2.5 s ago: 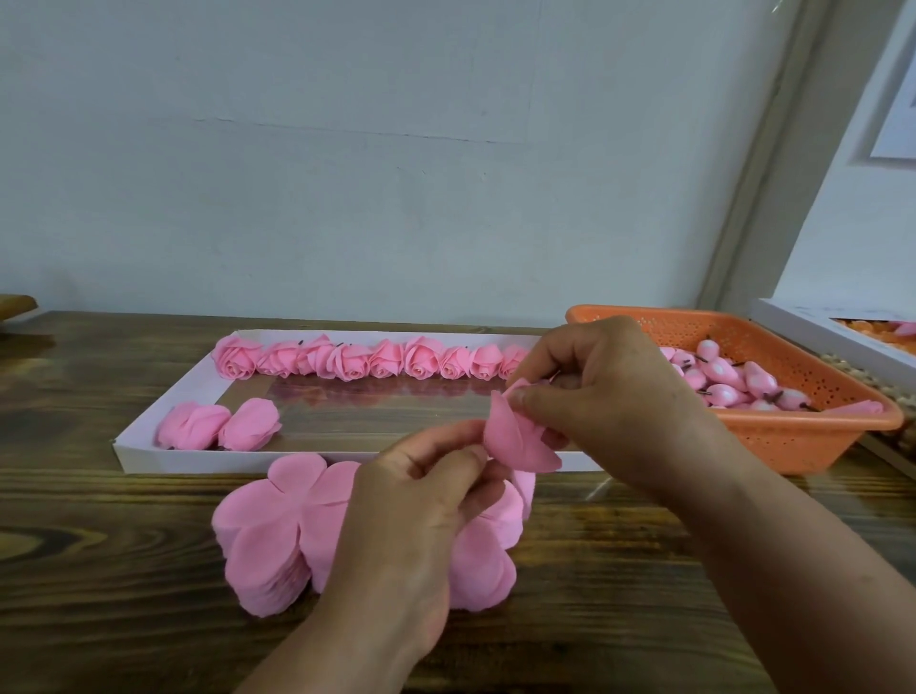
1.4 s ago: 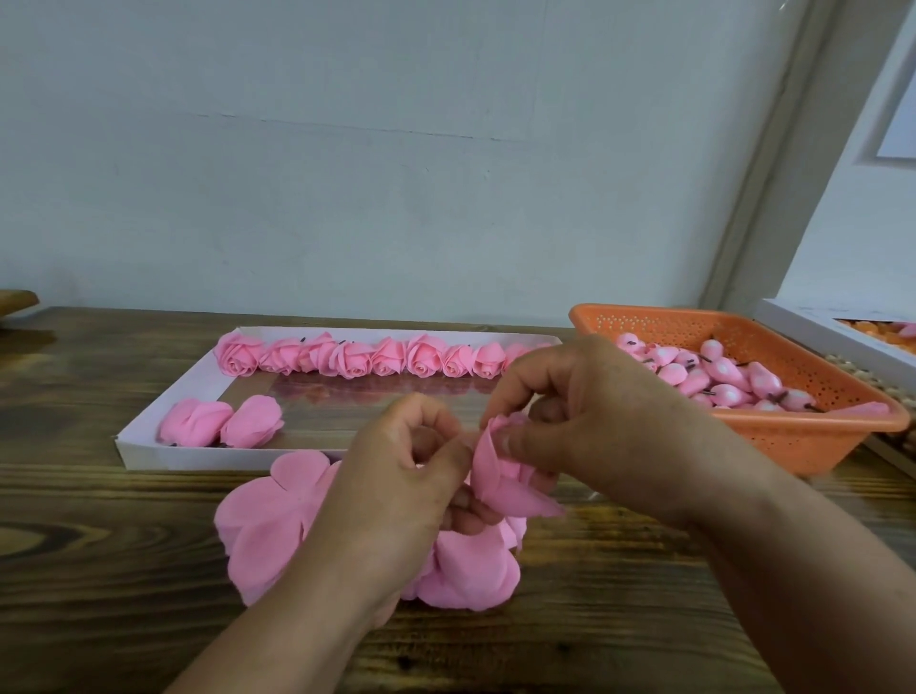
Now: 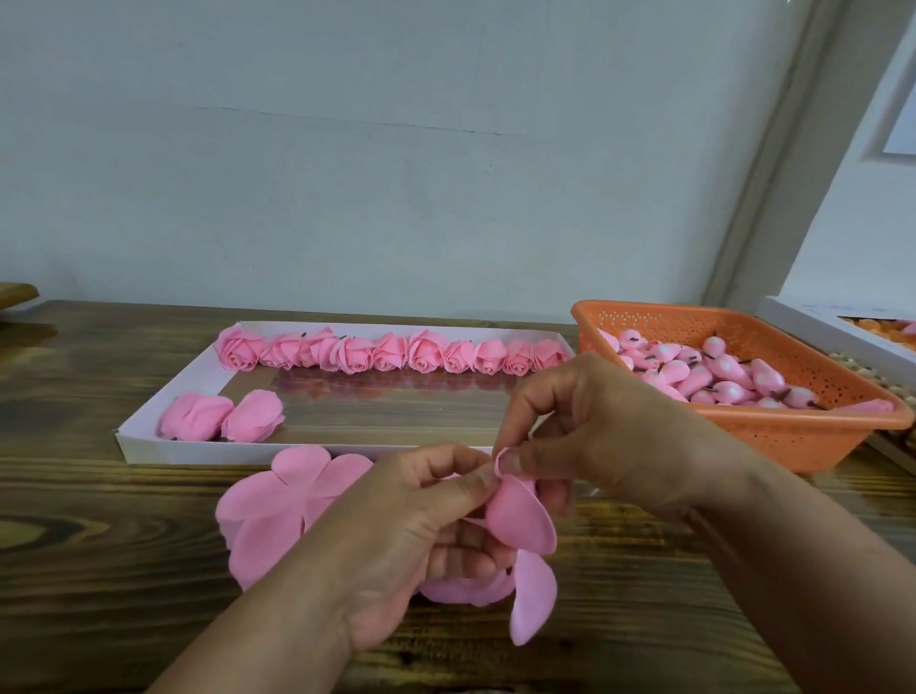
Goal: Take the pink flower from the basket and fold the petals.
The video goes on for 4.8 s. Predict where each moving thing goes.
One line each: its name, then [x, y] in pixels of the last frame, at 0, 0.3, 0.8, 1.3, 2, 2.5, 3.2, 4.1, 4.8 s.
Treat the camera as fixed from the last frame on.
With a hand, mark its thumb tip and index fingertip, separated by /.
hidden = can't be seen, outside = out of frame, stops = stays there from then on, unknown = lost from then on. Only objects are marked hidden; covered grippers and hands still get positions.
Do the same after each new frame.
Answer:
pink foam rose: [518, 512] [520, 489] [534, 500] [506, 523] [508, 464] [492, 442] [507, 452] [515, 440] [531, 422]
left hand: [505, 481]/[515, 487] [487, 511]/[502, 449] [510, 527]/[521, 531] [503, 501]/[497, 509] [471, 467]/[486, 453] [480, 448]/[507, 424] [508, 456]/[533, 453] [539, 471]/[557, 463] [540, 478]/[563, 441]
right hand: [494, 469]/[504, 472] [508, 447]/[518, 453] [516, 459]/[527, 469] [487, 476]/[495, 490] [527, 441]/[523, 451] [510, 448]/[486, 427] [484, 415]/[497, 422] [498, 477]/[507, 455] [523, 462]/[537, 452]

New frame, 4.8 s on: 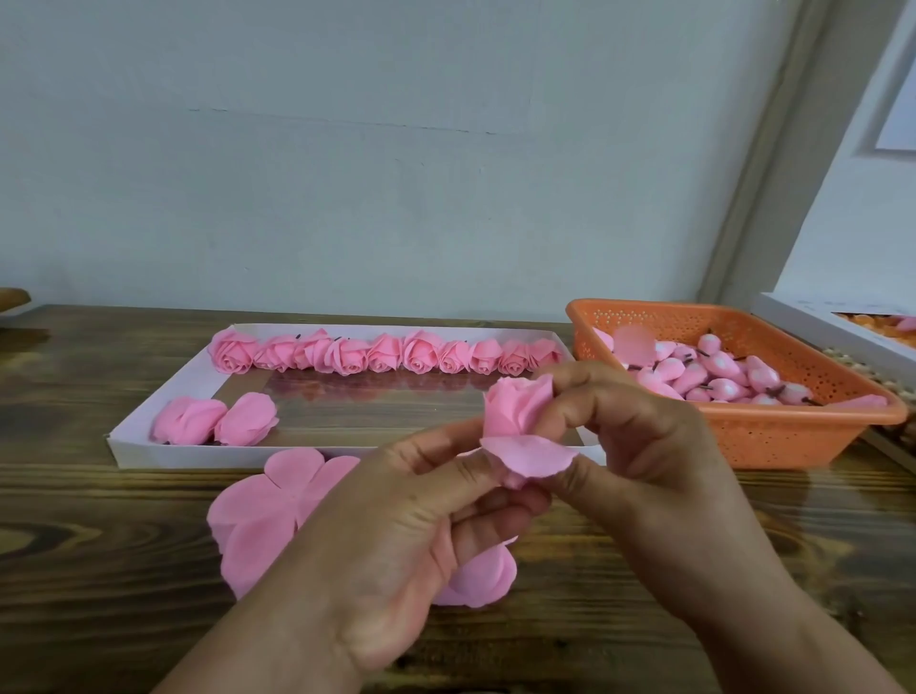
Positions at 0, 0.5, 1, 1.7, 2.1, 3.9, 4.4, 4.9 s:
pink foam rose: [520, 422] [546, 459] [537, 448] [521, 451] [522, 459] [525, 471] [535, 531] [456, 439]
left hand: [528, 479]/[553, 441] [550, 505]/[578, 479] [542, 501]/[574, 480] [508, 459]/[546, 482] [527, 458]/[558, 485] [556, 548]/[512, 422] unknown
right hand: [511, 463]/[526, 453] [595, 500]/[555, 465] [541, 499]/[562, 501] [573, 510]/[555, 502] [539, 482]/[530, 494] [525, 453]/[528, 453] [533, 509]/[531, 489] [567, 454]/[565, 426]

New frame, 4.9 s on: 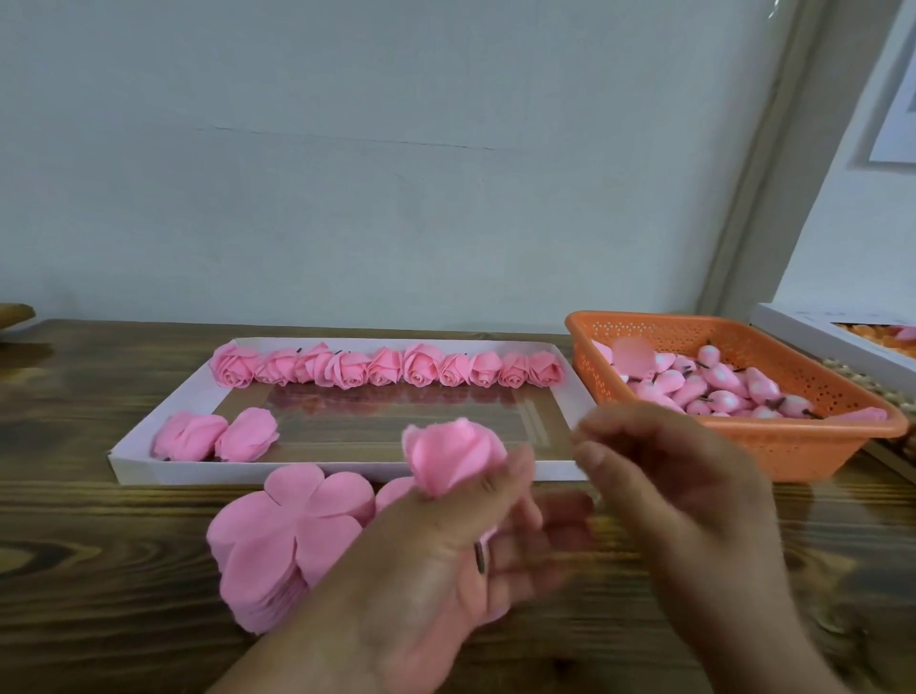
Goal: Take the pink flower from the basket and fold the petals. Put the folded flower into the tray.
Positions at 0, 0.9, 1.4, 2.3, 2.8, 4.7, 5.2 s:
pink foam rose: [454, 458] hidden [436, 465] [426, 485] [254, 352] [284, 443] [312, 436]
left hand: [603, 493]/[573, 554] [529, 449]/[565, 432] [567, 467]/[586, 463] [555, 480]/[567, 499] [314, 332]/[308, 380] [325, 431]/[301, 429] [346, 434]/[302, 434]
right hand: [565, 471]/[563, 443] [469, 501]/[478, 430] [471, 553]/[474, 495] [495, 635]/[433, 560] [553, 534]/[539, 475] [740, 394]/[742, 369] [681, 416]/[668, 425]

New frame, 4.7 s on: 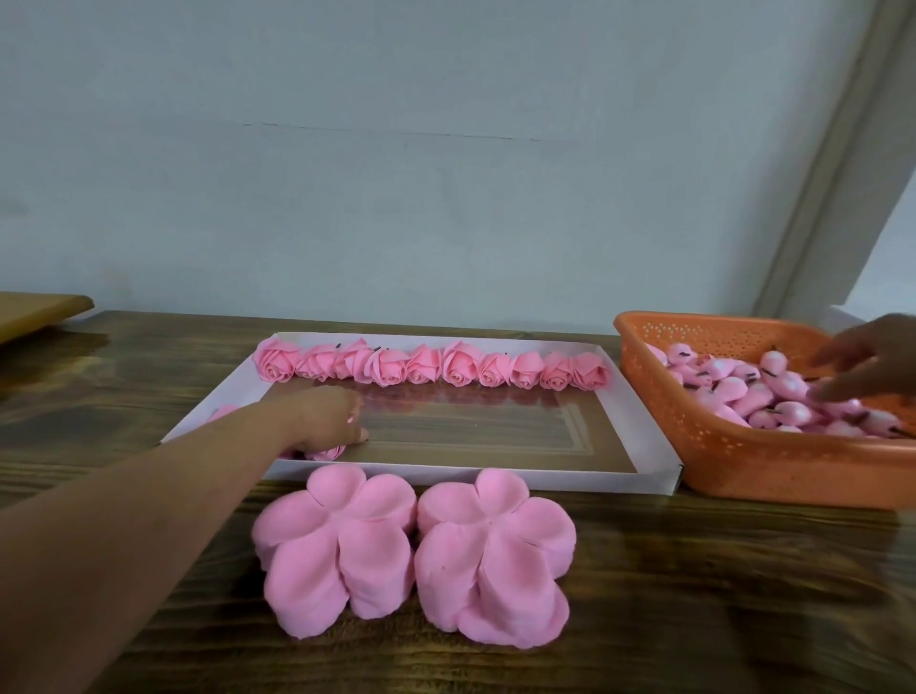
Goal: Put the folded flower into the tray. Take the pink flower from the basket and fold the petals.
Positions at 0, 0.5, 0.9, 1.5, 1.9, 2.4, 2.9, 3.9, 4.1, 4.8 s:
pink foam rose: [331, 444] [359, 438] [348, 457] stops
pink five-petal foam sheet: [495, 529] [495, 529] [495, 529] [493, 523] [494, 518] [533, 474] [567, 493] [570, 515] [571, 519] [569, 540]
pink foam flower bud: hidden hidden hidden hidden hidden [734, 295] [622, 418] [589, 469] [587, 479] [597, 534]
left hand: [365, 429]/[342, 426] [386, 433]/[343, 431] [417, 404]/[421, 396] [456, 484]/[466, 483] [480, 510]/[470, 509] [515, 489]/[547, 483] [531, 501]/[565, 480] [578, 536]/[584, 525] [589, 528]/[590, 514] [554, 534]/[587, 550]
right hand: [821, 408]/[822, 380] [748, 429]/[733, 438] [756, 422]/[745, 433] [794, 432]/[798, 436] [790, 428]/[788, 424] [722, 302]/[717, 298] [631, 470]/[600, 422] [591, 525]/[585, 455] [594, 535]/[566, 465] [592, 512]/[599, 516]

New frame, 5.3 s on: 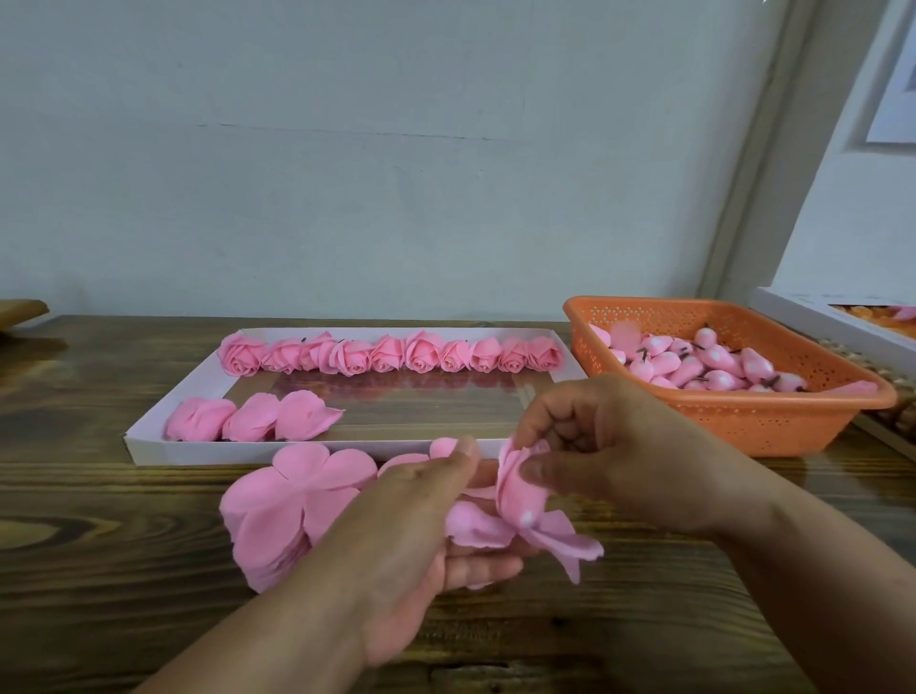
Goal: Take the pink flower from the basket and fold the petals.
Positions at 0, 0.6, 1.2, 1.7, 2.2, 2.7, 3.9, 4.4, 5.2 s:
pink five-petal foam sheet: [522, 525] [527, 531] [539, 563] [527, 517] [515, 539] [515, 541] [516, 559] [516, 533] [517, 554]
pink foam flower bud: [522, 492] [529, 488] [542, 516] [527, 486] [522, 508] [521, 508] [523, 516] [523, 491] [521, 511]
left hand: [481, 442]/[529, 482] [535, 510]/[548, 511] [550, 573]/[559, 559] [508, 520]/[527, 492] [483, 477]/[519, 501] [486, 473]/[528, 476] [495, 521]/[521, 508] [507, 556]/[525, 505] [506, 582]/[503, 562]
right hand: [514, 463]/[514, 463] [553, 497]/[505, 443] [541, 523]/[510, 502] [535, 464]/[532, 467] [522, 483]/[521, 490] [520, 491]/[516, 490] [525, 489]/[527, 487] [526, 466]/[528, 466] [531, 484]/[534, 485]

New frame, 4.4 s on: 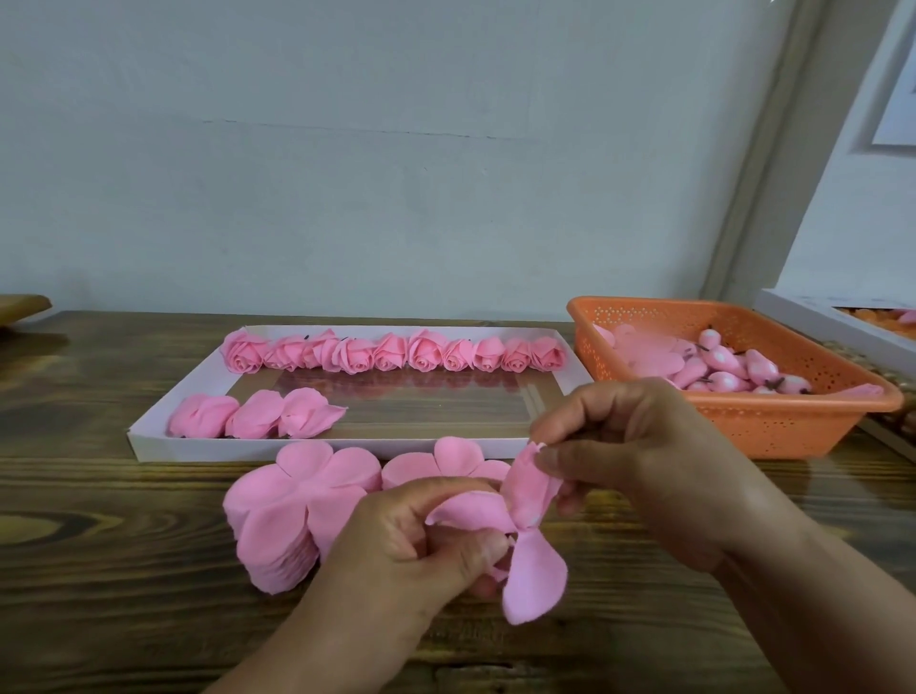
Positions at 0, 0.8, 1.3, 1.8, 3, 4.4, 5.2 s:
pink five-petal foam sheet: [522, 532] [524, 553] [503, 572] [506, 558] [498, 562] [503, 567] [503, 575]
pink foam flower bud: [530, 489] [529, 510] [499, 541] [506, 525] [511, 528] [513, 532] [514, 539]
left hand: [514, 554]/[532, 504] [514, 581]/[511, 561] [500, 540]/[471, 515] [481, 508]/[506, 497] [507, 546]/[544, 521] [537, 546]/[557, 534] [501, 515]/[538, 533]
right hand: [532, 465]/[535, 465] [538, 483]/[541, 484] [501, 501]/[490, 507] [513, 482]/[494, 492] [500, 495]/[505, 501] [501, 511]/[502, 513] [501, 503]/[508, 515]

